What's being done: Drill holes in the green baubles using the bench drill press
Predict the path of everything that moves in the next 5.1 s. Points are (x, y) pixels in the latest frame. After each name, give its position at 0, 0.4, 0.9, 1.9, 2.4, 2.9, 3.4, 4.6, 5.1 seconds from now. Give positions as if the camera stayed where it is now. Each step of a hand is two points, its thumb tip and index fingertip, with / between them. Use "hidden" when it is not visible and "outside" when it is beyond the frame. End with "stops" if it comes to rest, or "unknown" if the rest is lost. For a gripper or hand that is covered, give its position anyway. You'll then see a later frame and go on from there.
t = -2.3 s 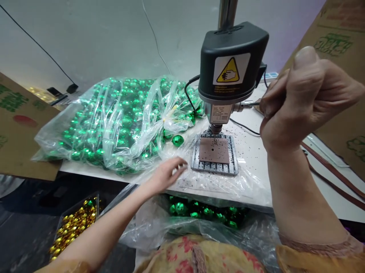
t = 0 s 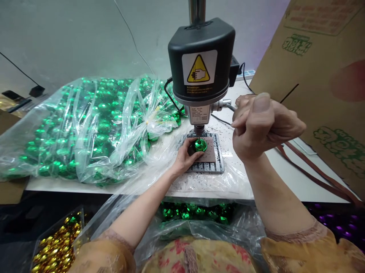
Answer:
green faceted bauble: hidden hidden hidden hidden (166, 136) (188, 148) (194, 146) (199, 145) (200, 145)
drill press lever with red knob: (232, 108) (232, 112) (231, 114) (229, 104) (229, 103) (234, 102) (237, 102) (234, 106) (233, 109)
left hand: (204, 151)/(198, 139) (204, 152)/(198, 140) (204, 152)/(198, 139) (158, 148)/(164, 145) (167, 139)/(167, 131) (189, 149)/(185, 138) (198, 151)/(194, 138) (205, 150)/(198, 139) (205, 150)/(198, 140)
right hand: (256, 99)/(234, 128) (251, 110)/(233, 134) (241, 125)/(232, 143) (265, 48)/(237, 99) (266, 53)/(238, 100) (270, 42)/(242, 105) (271, 47)/(242, 103) (259, 89)/(235, 123) (253, 108)/(233, 133)

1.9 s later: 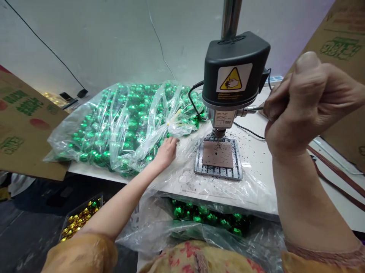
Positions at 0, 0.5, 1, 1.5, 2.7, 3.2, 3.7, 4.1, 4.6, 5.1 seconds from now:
green faceted bauble: hidden (184, 137) (206, 150) (212, 149) (217, 148) (218, 148) (218, 149) (209, 160) hidden hidden
drill press lever with red knob: (259, 108) (259, 108) (266, 107) (268, 107) (265, 110) (262, 113) (259, 118) (266, 106) (263, 107) (266, 106)
left hand: (176, 147)/(181, 145) (186, 139)/(186, 132) (207, 151)/(203, 140) (216, 154)/(212, 141) (222, 154)/(216, 142) (223, 154)/(216, 143) (223, 154)/(216, 143) (216, 164)/(211, 156) (190, 138)/(193, 134) (196, 128)/(193, 124)
right hand: (303, 59)/(268, 104) (304, 63)/(270, 105) (309, 54)/(273, 109) (310, 59)/(273, 108) (294, 95)/(263, 127) (285, 113)/(260, 137) (268, 125)/(257, 144) (308, 49)/(269, 102) (303, 58)/(272, 108) (304, 60)/(270, 109)

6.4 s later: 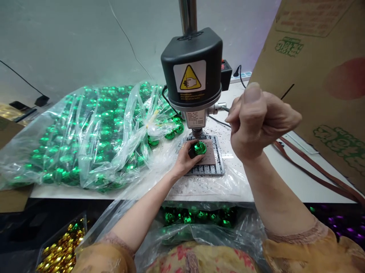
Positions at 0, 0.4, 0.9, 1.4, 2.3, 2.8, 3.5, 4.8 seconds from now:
green faceted bauble: (170, 135) (170, 135) (170, 135) (170, 135) (170, 135) (170, 131) (191, 149) (199, 148)
left hand: (203, 154)/(198, 141) (204, 154)/(198, 141) (204, 154)/(198, 141) (204, 154)/(197, 141) (173, 186)/(175, 186) (175, 134)/(175, 128) (193, 152)/(190, 140) (204, 153)/(198, 140)
right hand: (251, 87)/(228, 121) (248, 102)/(228, 130) (240, 118)/(231, 141) (231, 121)/(227, 140) (253, 53)/(228, 104) (249, 57)/(230, 102) (255, 51)/(232, 103) (248, 97)/(230, 130)

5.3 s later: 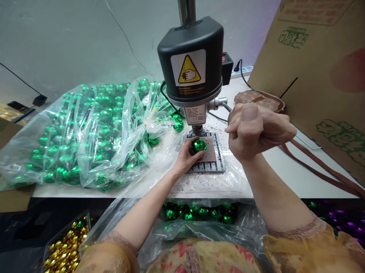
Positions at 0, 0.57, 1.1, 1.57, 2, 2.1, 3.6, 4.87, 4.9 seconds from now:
green faceted bauble: (200, 145) (200, 146) (181, 198) hidden hidden hidden hidden hidden hidden
green faceted bauble: (179, 126) (179, 126) (179, 126) (179, 126) (177, 126) (177, 126) (199, 142) (200, 146) (200, 146)
drill press lever with red knob: (228, 108) (228, 105) (228, 102) (227, 102) (227, 101) (227, 101) (227, 102) (228, 108) (227, 108)
left hand: (204, 150)/(199, 137) (205, 150)/(199, 137) (188, 200)/(183, 189) (173, 148)/(178, 145) unknown

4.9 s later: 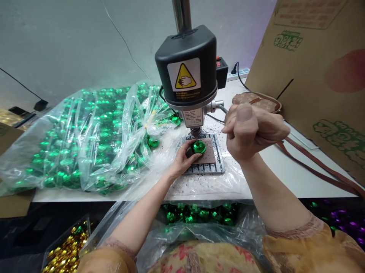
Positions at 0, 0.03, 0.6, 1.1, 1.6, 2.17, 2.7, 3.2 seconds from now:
drill press lever with red knob: (224, 110) (223, 110) (225, 112) (222, 104) (225, 109) (227, 103) (228, 92) (234, 75)
left hand: (201, 153)/(197, 139) (201, 153)/(197, 139) (202, 153)/(197, 140) (201, 153)/(196, 141) (187, 228)/(188, 211) (183, 251)/(180, 218) (171, 268)/(167, 234) outside
right hand: (241, 105)/(229, 134) (242, 106)/(230, 135) (232, 121)/(230, 140) (242, 60)/(226, 109) (253, 43)/(225, 90) outside/(228, 66) outside/(228, 48) unknown

